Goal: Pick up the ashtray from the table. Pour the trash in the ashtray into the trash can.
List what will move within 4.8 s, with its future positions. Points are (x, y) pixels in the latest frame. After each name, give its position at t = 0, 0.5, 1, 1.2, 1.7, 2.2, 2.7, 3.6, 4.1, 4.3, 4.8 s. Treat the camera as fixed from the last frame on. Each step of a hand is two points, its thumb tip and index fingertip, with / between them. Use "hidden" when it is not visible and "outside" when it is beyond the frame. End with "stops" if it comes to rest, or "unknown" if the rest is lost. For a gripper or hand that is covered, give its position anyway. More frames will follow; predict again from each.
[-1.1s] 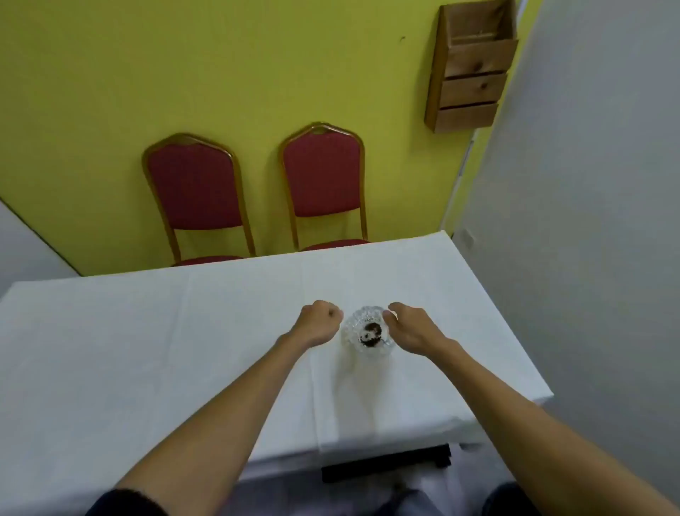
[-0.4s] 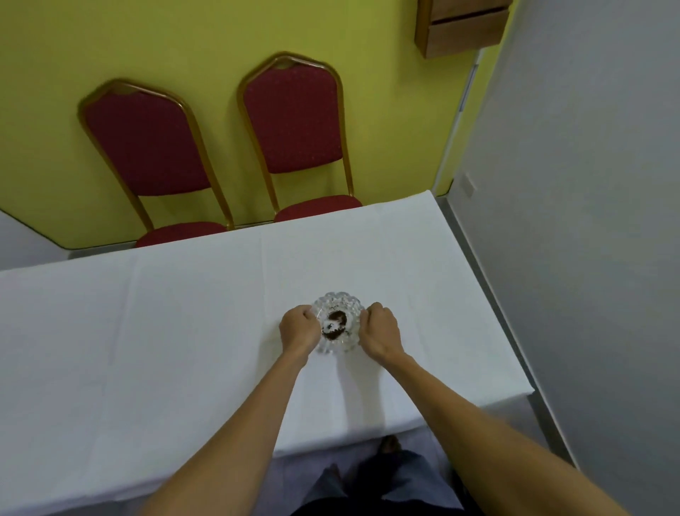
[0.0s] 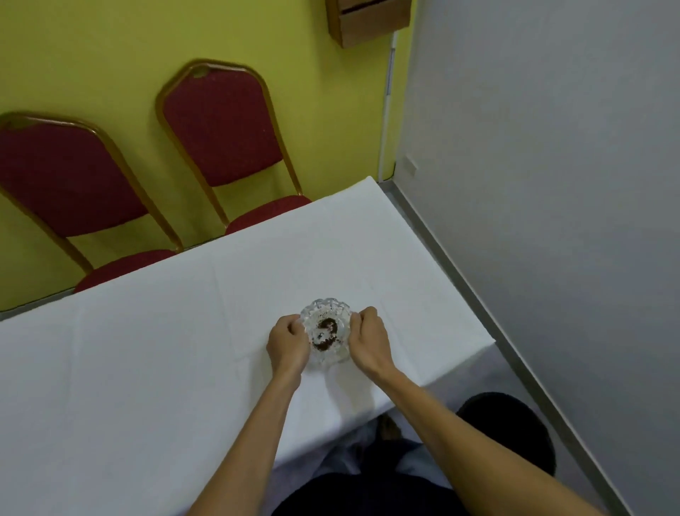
clear glass ashtray: (326, 331) (458, 392) outside (570, 514) (503, 450) (490, 438) (497, 440) (479, 431) (480, 430) (481, 429) (495, 436)
left hand: (294, 322)/(304, 320) (436, 355)/(441, 358) (591, 476)/(573, 491) (569, 473)/(556, 477) (502, 424)/(492, 431) (491, 414)/(491, 416) (487, 411)/(484, 420) (475, 416)/(479, 403) (475, 417)/(477, 402) (476, 418)/(479, 403) (491, 417)/(488, 426)
right hand: (356, 311)/(356, 326) (501, 400)/(487, 413) outside outside (527, 460)/(518, 460) (501, 453)/(508, 447) (497, 451)/(503, 451) (492, 436)/(483, 436) (493, 436)/(483, 435) (494, 434)/(483, 433) (487, 440)/(493, 439)

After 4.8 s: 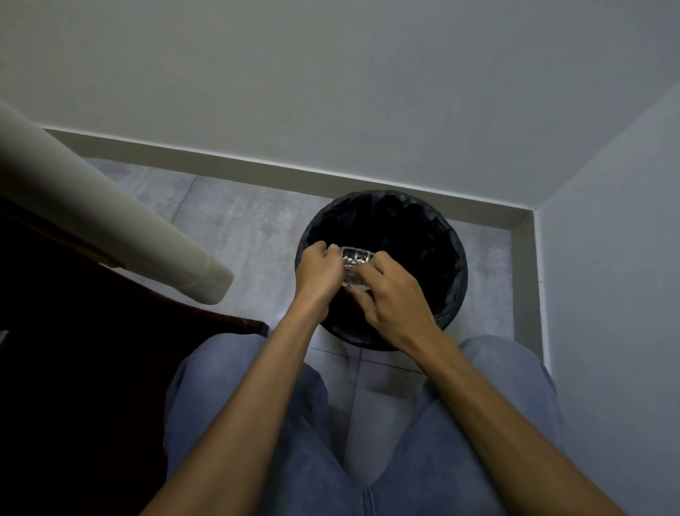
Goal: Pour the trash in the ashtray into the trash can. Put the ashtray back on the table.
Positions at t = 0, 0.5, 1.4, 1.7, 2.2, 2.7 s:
clear glass ashtray: (356, 267) (385, 128) hidden hidden hidden hidden
left hand: (331, 250)/(338, 265) (273, 120)/(272, 123) unknown
right hand: (352, 285)/(359, 274) outside/(468, 42) unknown

